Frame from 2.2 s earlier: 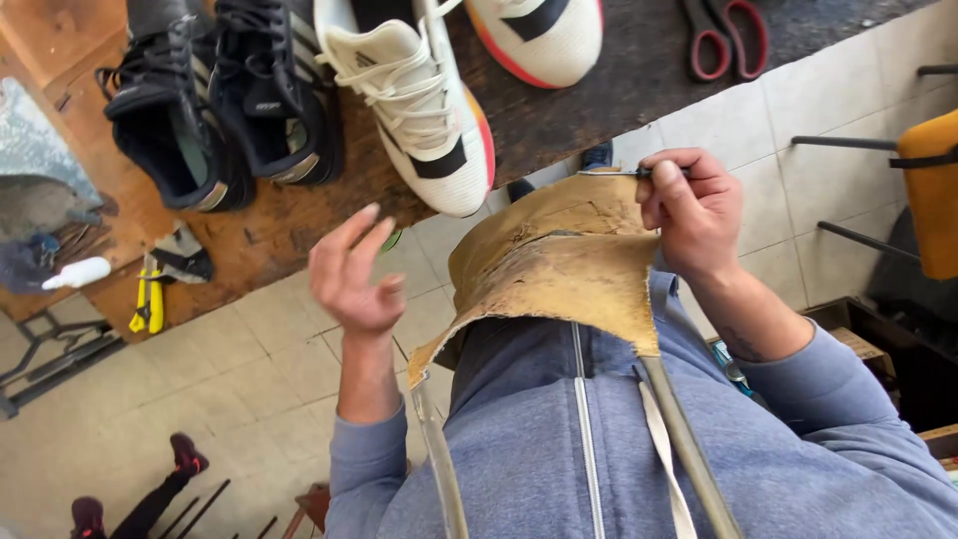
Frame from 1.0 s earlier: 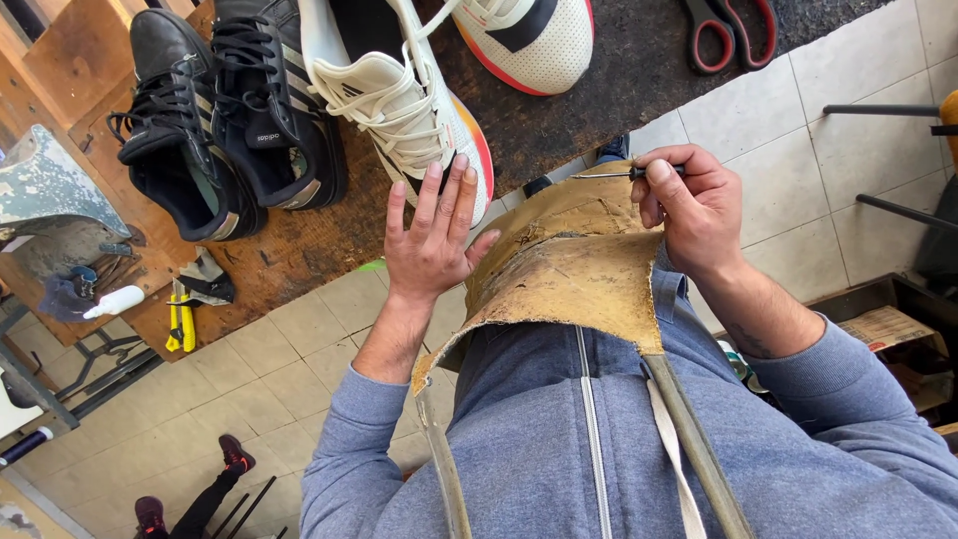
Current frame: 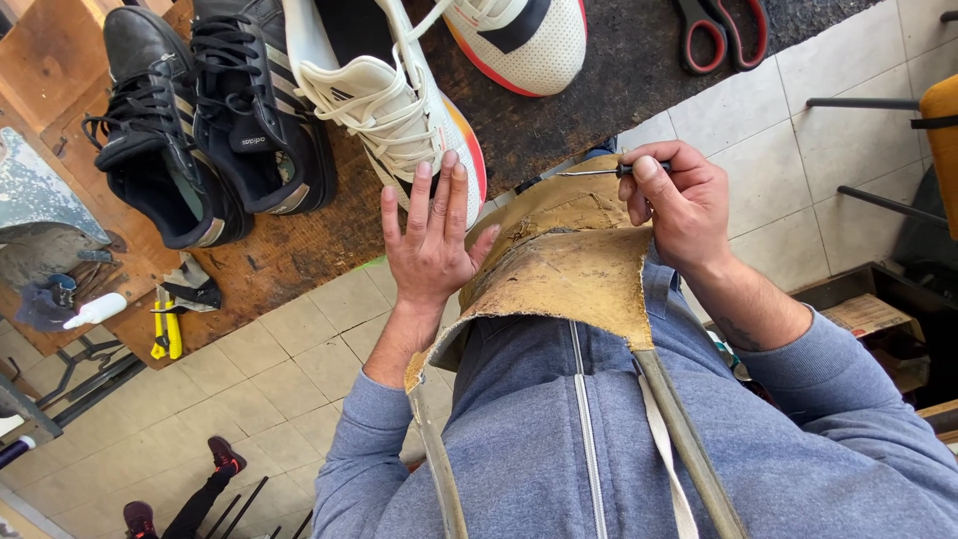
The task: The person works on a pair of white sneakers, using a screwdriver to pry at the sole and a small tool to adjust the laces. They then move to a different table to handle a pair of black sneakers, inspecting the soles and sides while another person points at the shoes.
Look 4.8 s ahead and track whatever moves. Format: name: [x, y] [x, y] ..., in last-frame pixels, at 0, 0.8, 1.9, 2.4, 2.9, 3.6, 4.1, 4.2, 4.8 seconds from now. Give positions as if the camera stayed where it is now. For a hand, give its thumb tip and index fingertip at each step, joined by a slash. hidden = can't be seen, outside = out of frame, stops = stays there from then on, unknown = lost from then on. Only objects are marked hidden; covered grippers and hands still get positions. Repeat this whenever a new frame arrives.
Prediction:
left hand: [498, 226]/[463, 167] [500, 233]/[466, 174] [497, 245]/[476, 187] [495, 229]/[467, 172] [499, 227]/[465, 168] [496, 254]/[474, 200] [494, 227]/[463, 171] [494, 227]/[463, 171] [490, 261]/[468, 209]

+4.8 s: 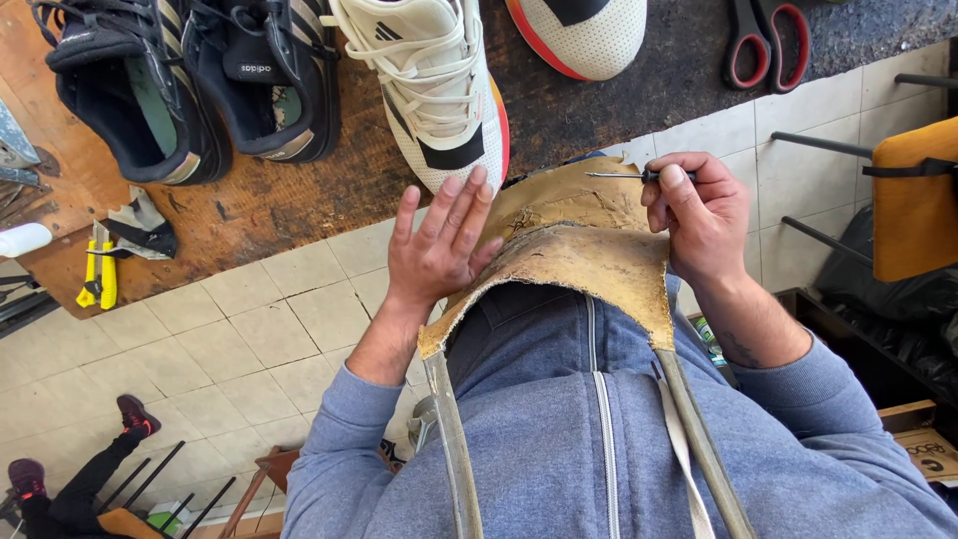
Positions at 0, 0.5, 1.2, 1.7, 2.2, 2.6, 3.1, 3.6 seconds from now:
small black-handled screwdriver: [648, 175] [651, 173] [658, 196] [902, 136] outside [954, 32] [701, 7] [663, 62]
white sneaker with black toe patch: [424, 60] [424, 60] [424, 60] [424, 60] [424, 60] [424, 60] [414, 71] [386, 58]
white sneaker with black toe patch: [578, 25] [578, 25] [578, 25] [578, 25] [578, 25] [578, 25] [578, 25] outside
left hand: [506, 245]/[497, 187] [518, 215]/[502, 148] [572, 236]/[564, 188] [686, 161]/[687, 130] [775, 99]/[744, 25] [440, 219]/[446, 206] [477, 202]/[461, 178] [438, 190]/[416, 158]
right hand: [670, 170]/[657, 166] [672, 167]/[660, 163] [683, 191]/[669, 183] [930, 131]/[912, 128] outside [820, 78]/[800, 123] outside [627, 36]/outside

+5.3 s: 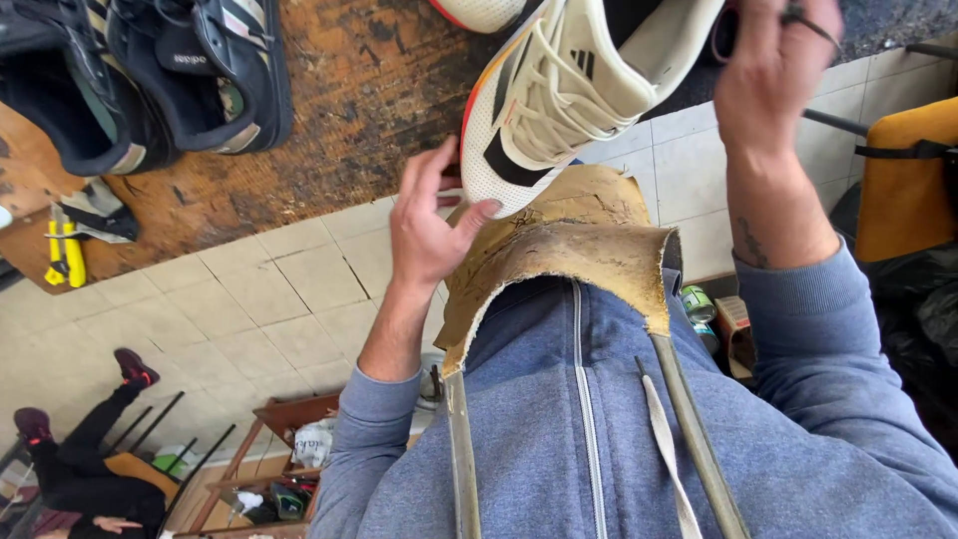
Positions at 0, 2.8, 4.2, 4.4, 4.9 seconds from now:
white sneaker with black toe patch: [576, 87] [593, 33] [563, 32] stops
left hand: [493, 203]/[448, 140] [499, 132]/[495, 115] [499, 140]/[484, 118] [496, 138]/[490, 122] [493, 132]/[491, 124]

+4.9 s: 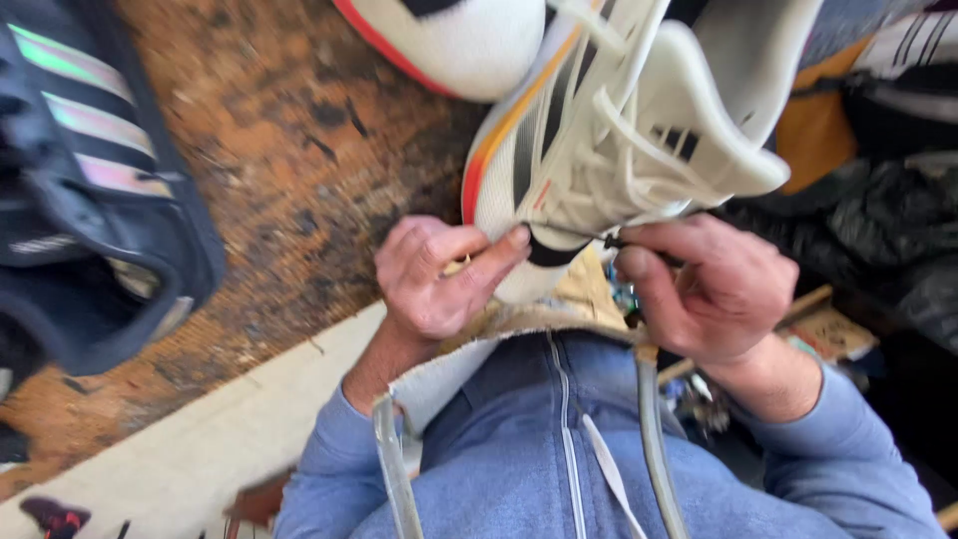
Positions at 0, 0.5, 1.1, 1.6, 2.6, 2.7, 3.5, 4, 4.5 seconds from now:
small black-handled screwdriver: [611, 240] [617, 257] [608, 244] [612, 241] [876, 125] [863, 117] [893, 13] outside hidden
white sneaker with black toe patch: [621, 132] [607, 131] [615, 135] [618, 131] [601, 122] [590, 127] [571, 134] stops
left hand: [520, 242]/[523, 240] [525, 260]/[531, 250] [522, 250]/[530, 242] [522, 247]/[531, 240] [605, 290]/[540, 242] [613, 274]/[540, 235] [617, 281]/[511, 233] [437, 427]/[435, 430] outside
right hand: [632, 249]/[632, 239] [629, 258]/[628, 252] [623, 244]/[625, 242] [627, 244]/[628, 242] [915, 113]/[901, 118] [905, 104]/[888, 107] [916, 40]/[885, 45] outside [398, 473]/[375, 446]

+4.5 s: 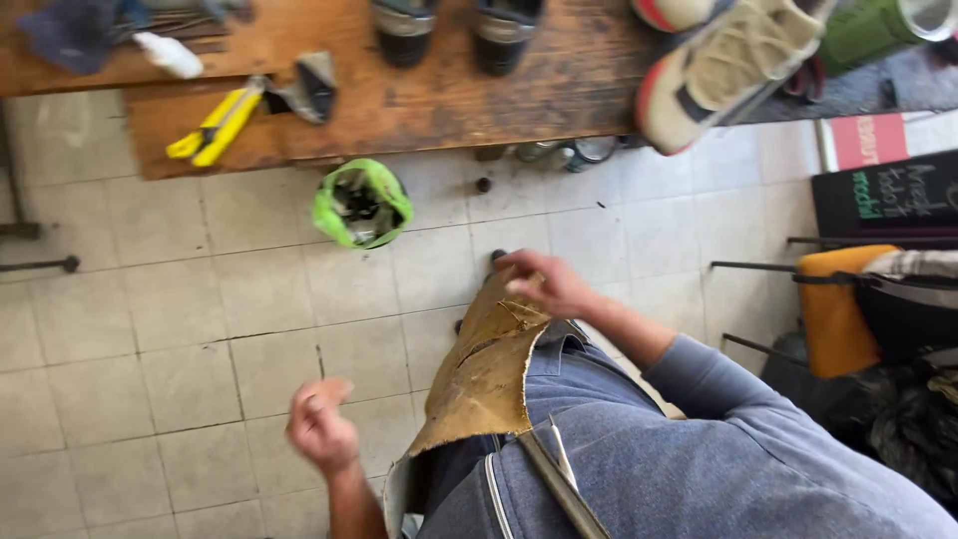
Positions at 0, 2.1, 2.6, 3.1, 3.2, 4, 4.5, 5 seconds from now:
left hand: [321, 397]/[340, 398] [356, 255]/[346, 259] [320, 249]/[315, 251] [209, 284]/[223, 301] [142, 289]/[155, 312] unknown

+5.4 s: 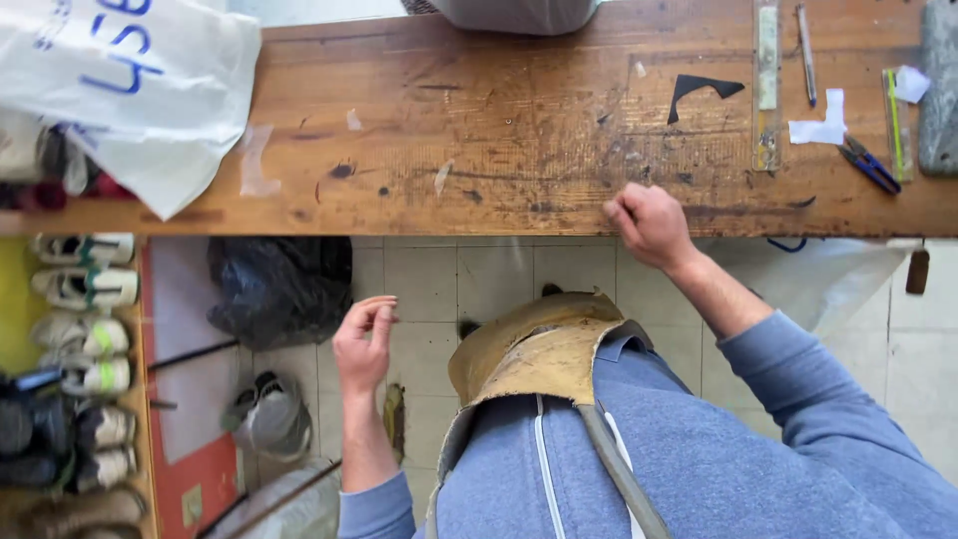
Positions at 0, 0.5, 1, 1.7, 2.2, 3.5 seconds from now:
black running shoe with white sole: hidden hidden hidden [422, 119] [422, 119] [430, 192]
left hand: [388, 305]/[395, 309] [334, 180]/[317, 200] [329, 174]/[314, 197] [328, 177]/[314, 198] [314, 183]/[304, 207] [394, 233]/[383, 218]
right hand: [607, 209]/[621, 218] [622, 162]/[630, 188] [618, 160]/[630, 189] [624, 162]/[640, 197] [626, 168]/[643, 204] [523, 194]/[522, 186]

